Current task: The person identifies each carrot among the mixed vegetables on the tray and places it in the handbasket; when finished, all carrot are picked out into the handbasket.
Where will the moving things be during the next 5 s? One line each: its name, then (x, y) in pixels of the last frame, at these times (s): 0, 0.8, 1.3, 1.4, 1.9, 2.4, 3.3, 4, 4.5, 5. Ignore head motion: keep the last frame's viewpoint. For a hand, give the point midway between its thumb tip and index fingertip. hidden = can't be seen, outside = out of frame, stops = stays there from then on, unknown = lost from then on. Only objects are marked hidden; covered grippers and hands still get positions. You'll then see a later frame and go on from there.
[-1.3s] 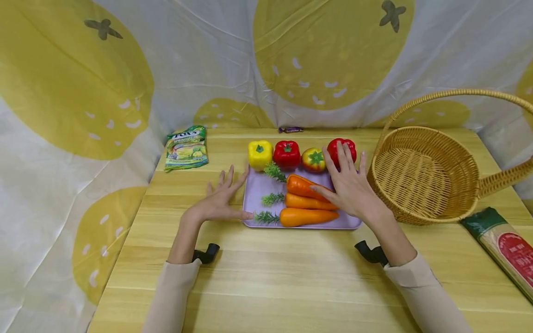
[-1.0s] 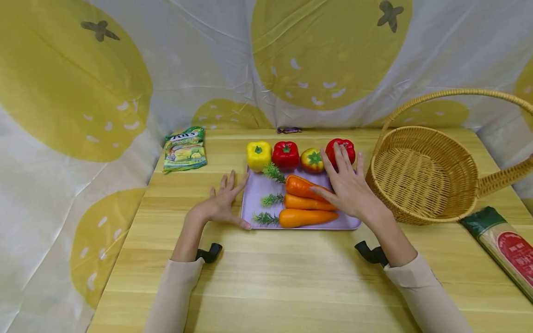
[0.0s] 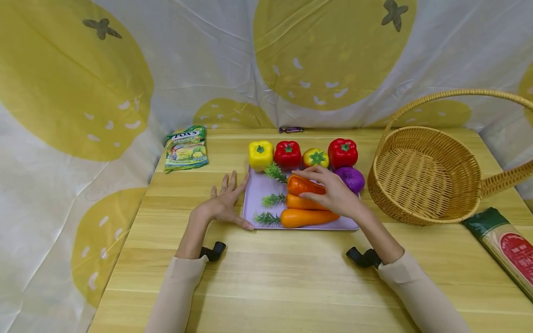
dark orange carrot: (309, 188) (309, 188) (313, 186) (317, 184) (352, 171) (408, 162) (438, 160) (426, 162) (423, 163) (421, 162)
right hand: (292, 185) (292, 187) (296, 182) (300, 181) (336, 167) (395, 157) (414, 147) (401, 149) stops

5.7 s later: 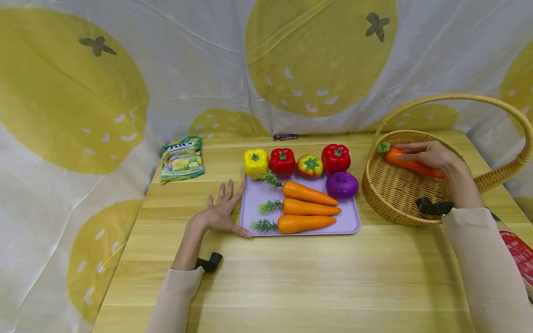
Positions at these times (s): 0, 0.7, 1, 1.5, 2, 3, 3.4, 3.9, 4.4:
right hand: (390, 151) (396, 147) (405, 144) (383, 166) (318, 187) (286, 189) stops

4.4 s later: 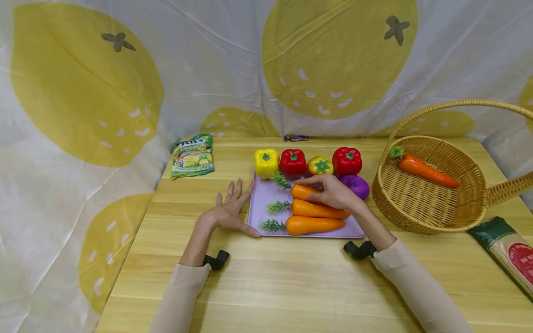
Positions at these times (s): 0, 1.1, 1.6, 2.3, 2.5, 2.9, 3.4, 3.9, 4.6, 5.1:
orange carrot: (314, 195) (318, 191) (343, 181) (426, 165) (439, 171) (446, 174) (434, 179) (419, 192) (424, 192) (427, 189)
right hand: (296, 192) (299, 185) (324, 173) (407, 154) (418, 160) (420, 163) (411, 169) (403, 173) (403, 176) (405, 171)

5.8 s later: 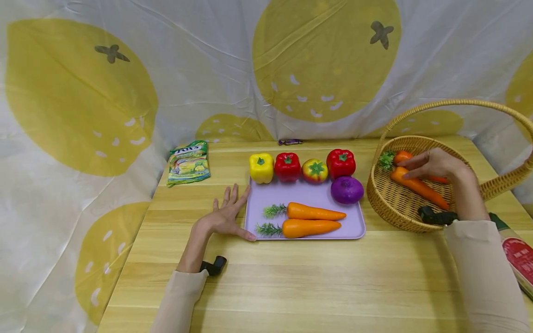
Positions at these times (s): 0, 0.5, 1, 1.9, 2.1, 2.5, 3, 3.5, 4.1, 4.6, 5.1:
orange carrot: (314, 213) (314, 213) (314, 213) (314, 213) (314, 213) (312, 213) (312, 212) (314, 209) (357, 194) (426, 183) (448, 175)
right hand: (398, 171) (402, 160) (363, 174) (292, 206) (291, 207) (289, 210) (288, 210) (291, 207) (339, 190) (407, 175) (425, 162)

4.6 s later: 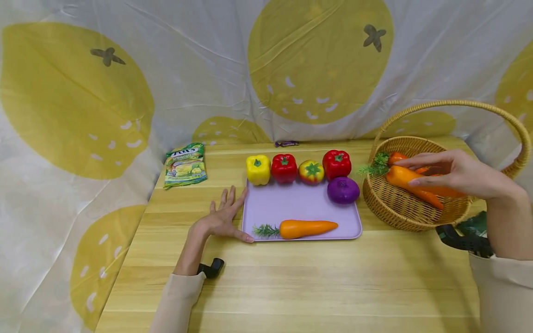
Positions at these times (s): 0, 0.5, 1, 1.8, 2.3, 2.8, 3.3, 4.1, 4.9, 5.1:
orange carrot: (421, 182) (442, 174) (434, 170) (421, 171) (421, 171) (418, 178) (414, 183) stops
right hand: (401, 175) (419, 162) (407, 156) (397, 159) (397, 160) (395, 166) (392, 171) (392, 172) (400, 163) (396, 165)

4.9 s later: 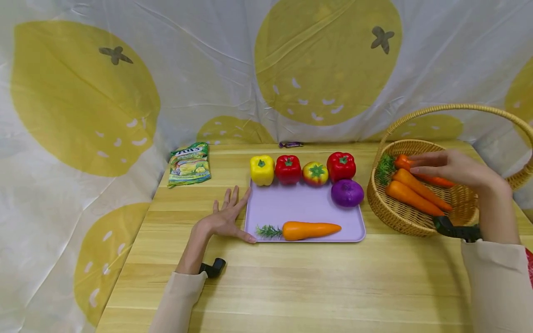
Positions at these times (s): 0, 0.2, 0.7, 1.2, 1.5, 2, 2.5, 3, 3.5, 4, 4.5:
orange carrot: (310, 230) (310, 230) (310, 230) (310, 230) (310, 230) (309, 231) (310, 232) (310, 232) (311, 231) (314, 227) (318, 223)
right hand: (406, 166) (402, 169) (342, 195) (300, 218) (291, 226) (285, 232) (284, 234) (284, 234) (285, 234) (289, 227) (294, 222)

